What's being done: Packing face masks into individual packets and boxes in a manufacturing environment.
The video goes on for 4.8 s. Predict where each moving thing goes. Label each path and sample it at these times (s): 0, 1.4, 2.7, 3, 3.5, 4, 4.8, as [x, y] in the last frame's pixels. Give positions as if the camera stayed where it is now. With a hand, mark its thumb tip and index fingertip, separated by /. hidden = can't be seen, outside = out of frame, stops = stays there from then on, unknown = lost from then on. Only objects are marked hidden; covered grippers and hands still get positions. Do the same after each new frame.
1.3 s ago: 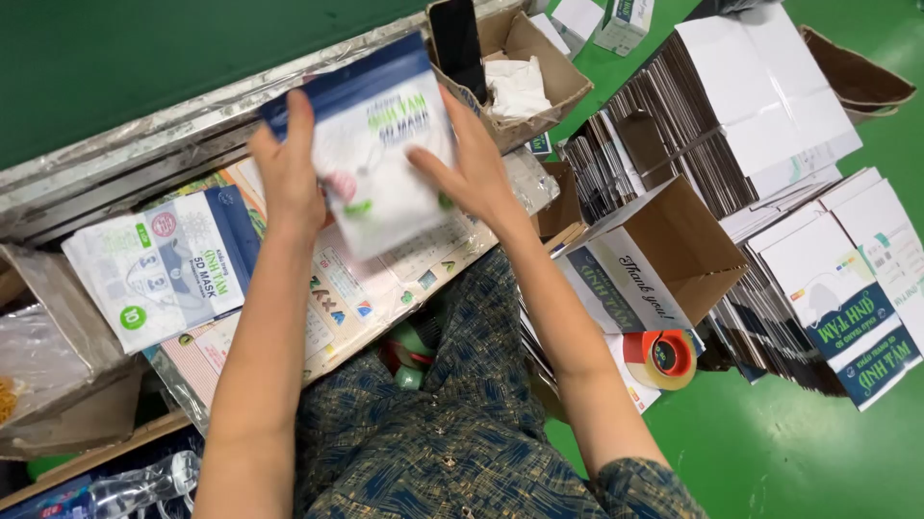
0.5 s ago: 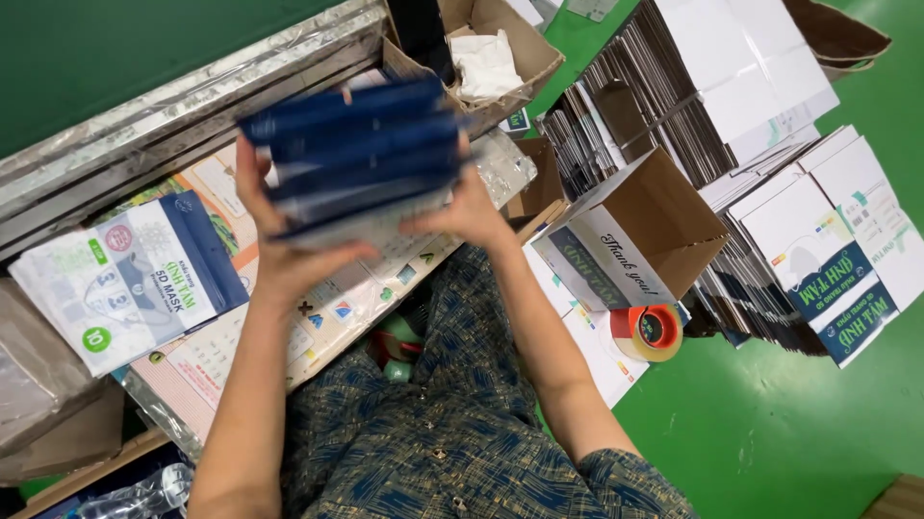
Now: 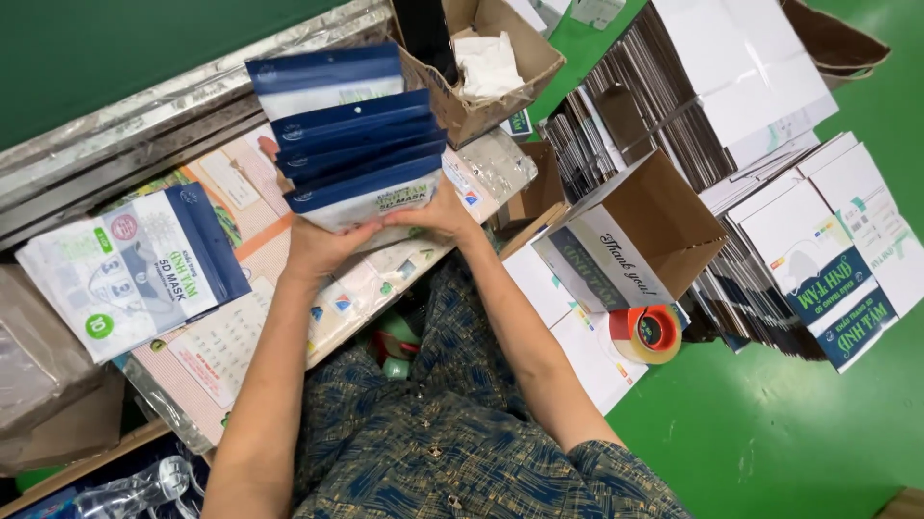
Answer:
stack of filled mask packets: [361, 161] [650, 255] hidden hidden hidden hidden hidden
water bottle with blue cap: [123, 493] [123, 493] [123, 493] [123, 493] [67, 510] [110, 506] outside
left hand: [379, 226]/[359, 191] [631, 272]/[634, 269] outside outside [99, 477]/outside [155, 497]/[79, 505] outside
right hand: [388, 222]/[400, 159] [640, 259]/[645, 222] [233, 409]/[215, 410] [262, 407]/[246, 405] [266, 421]/[253, 421] [257, 437]/[240, 438] [273, 424]/[261, 422]

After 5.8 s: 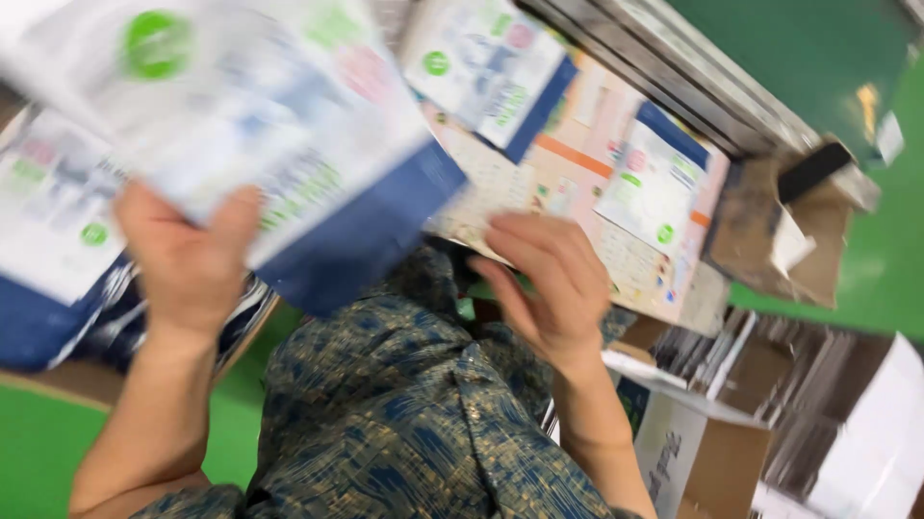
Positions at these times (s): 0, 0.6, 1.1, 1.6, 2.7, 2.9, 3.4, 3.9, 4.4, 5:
bunch of empty mask packets: [267, 144] [599, 309] [544, 114] [537, 69] stops
bunch of green masks: hidden hidden hidden [22, 36] [253, 74] [403, 108] [659, 196] [666, 200] [694, 208] [718, 233]
left hand: [247, 193]/[232, 161] [569, 299]/[598, 267] [540, 163]/[525, 131] [331, 153]/[324, 140] [205, 99]/[203, 49] [353, 121]/[368, 96] [570, 198]/[574, 170] [592, 173]/[599, 169] [618, 193]/[620, 169] [619, 220]/[629, 208]
right hand: [473, 257]/[494, 235] [652, 264]/[669, 271] [849, 254]/[860, 260] [535, 60]/[544, 48] [407, 154]/[427, 70] [482, 186]/[507, 117] [615, 233]/[679, 214] [662, 238]/[657, 218] [701, 255]/[694, 224] [724, 256]/[728, 243]

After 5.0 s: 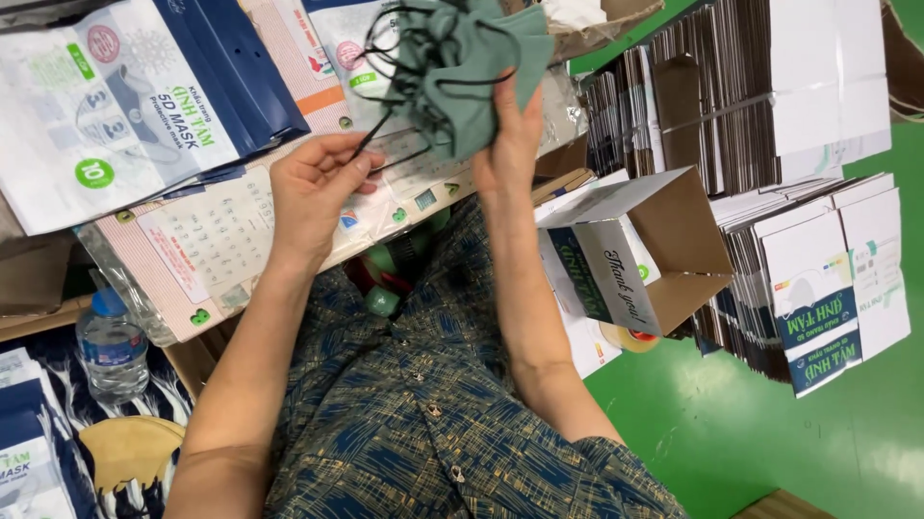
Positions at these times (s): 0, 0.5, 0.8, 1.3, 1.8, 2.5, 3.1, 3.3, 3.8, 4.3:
bunch of green masks: [465, 79] [500, 79] [414, 155] [481, 93] [417, 166] [406, 174] [326, 158] [349, 171] [361, 166] [372, 158]
left hand: [368, 161]/[368, 137] [344, 124]/[358, 127] [339, 130]/[358, 116] [362, 194]/[357, 131] [395, 185]/[373, 124] [416, 198]/[384, 129] [295, 131]/[340, 113] [325, 136]/[366, 122] [330, 145]/[357, 136] [340, 144]/[368, 133]
right hand: [511, 79]/[515, 49] [537, 90]/[537, 63] [464, 131]/[461, 77] [490, 103]/[504, 75] [430, 181]/[484, 85] [403, 195]/[425, 138] [451, 190]/[472, 123] [397, 212]/[424, 126] [419, 178]/[406, 157] [371, 205]/[409, 129]

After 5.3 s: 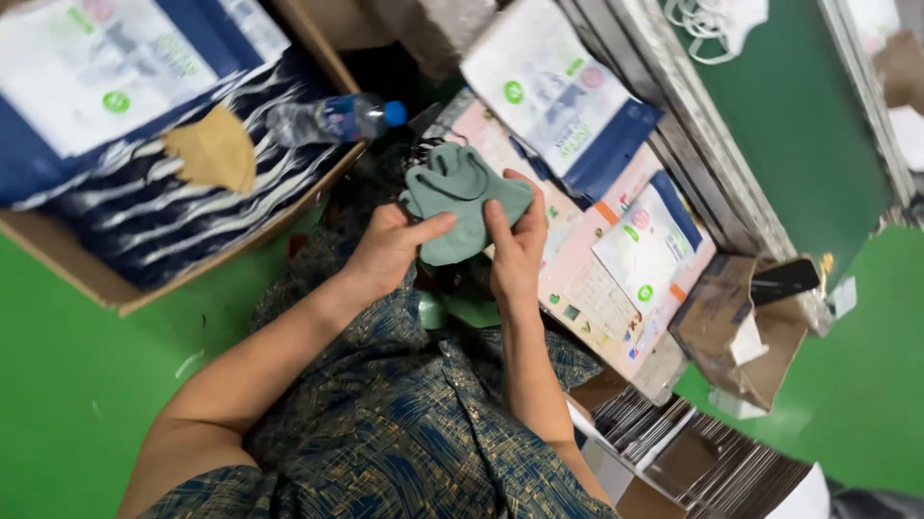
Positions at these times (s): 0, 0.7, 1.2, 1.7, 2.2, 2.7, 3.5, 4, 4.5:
bunch of green masks: [459, 205] [183, 223] [192, 226] [167, 187] [210, 225] [234, 172] [234, 139] [380, 113] [469, 228]
yellow masks: [214, 147] [232, 159] [238, 178] [234, 192] [230, 209] [249, 131] [233, 102] [404, 88] [474, 248]
left hand: [448, 219]/[457, 208] [175, 237]/[176, 223] [175, 240]/[188, 221] [155, 205]/[145, 192] [183, 223]/[201, 193] [223, 174]/[184, 124] [233, 137]/[221, 83] [387, 100]/[411, 45] [499, 228]/[529, 214]
right hand: [492, 203]/[507, 175] [251, 177]/[265, 151] [229, 193]/[233, 167] [244, 152]/[226, 146] [249, 235]/[237, 205] [311, 115]/[336, 29] outside [467, 57]/[468, 55] [625, 296]/[612, 306]

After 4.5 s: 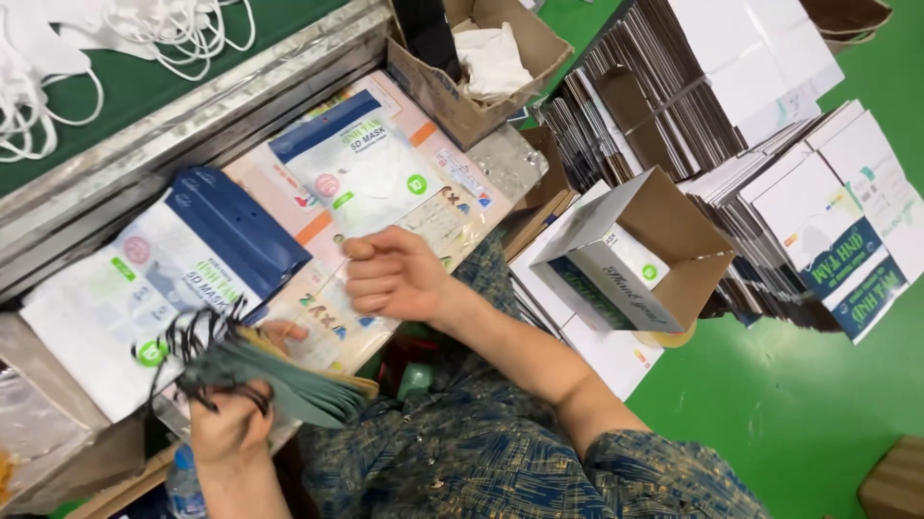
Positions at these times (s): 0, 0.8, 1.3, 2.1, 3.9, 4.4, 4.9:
bunch of green masks: [282, 382] [343, 207] [440, 174] [382, 107] [474, 68] stops
yellow masks: [310, 368] [404, 195] [413, 119] [357, 53] hidden hidden hidden
yellow rubber band: [344, 242] [328, 218] [438, 190] [381, 122] hidden hidden hidden
folded white cloth: [491, 61] [491, 61] [491, 61] [492, 51] [506, 47] stops
left hand: [265, 389]/[255, 344] [313, 216]/[292, 201] [419, 185]/[400, 168] [325, 91]/[322, 76] unknown
right hand: [370, 237]/[380, 255] [436, 316]/[438, 274] [495, 168]/[518, 69] [482, 29]/outside unknown

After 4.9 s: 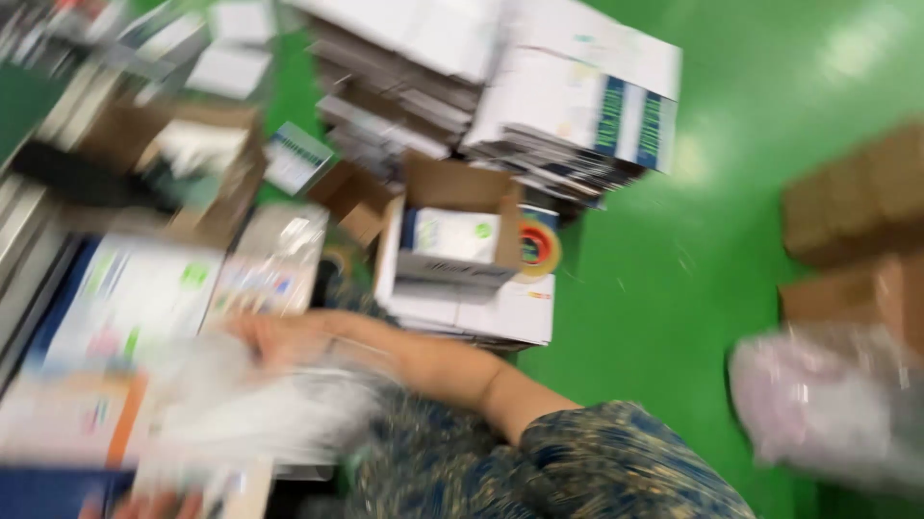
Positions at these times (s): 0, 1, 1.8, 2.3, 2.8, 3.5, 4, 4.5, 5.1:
stack of white masks: [274, 404] [247, 452] [186, 402] [129, 433] [163, 407] hidden hidden hidden hidden
white and blue mask packet: hidden hidden outside outside [96, 474] [229, 431] [175, 427] [150, 426] [112, 318]
left hand: outside/[139, 475] [243, 475]/[229, 447] outside [84, 500]/[82, 498] [192, 434]/[117, 416] [225, 425]/[206, 408] [177, 404]/[168, 401] [85, 422]/[112, 418] outside
right hand: [231, 386]/[191, 348] [209, 466]/[148, 428] [191, 441]/[184, 406] [135, 471]/[124, 423] [213, 406]/[194, 403] [252, 403]/[239, 406] [197, 396]/[209, 373] [173, 375]/[175, 357] [158, 334]/[128, 261]

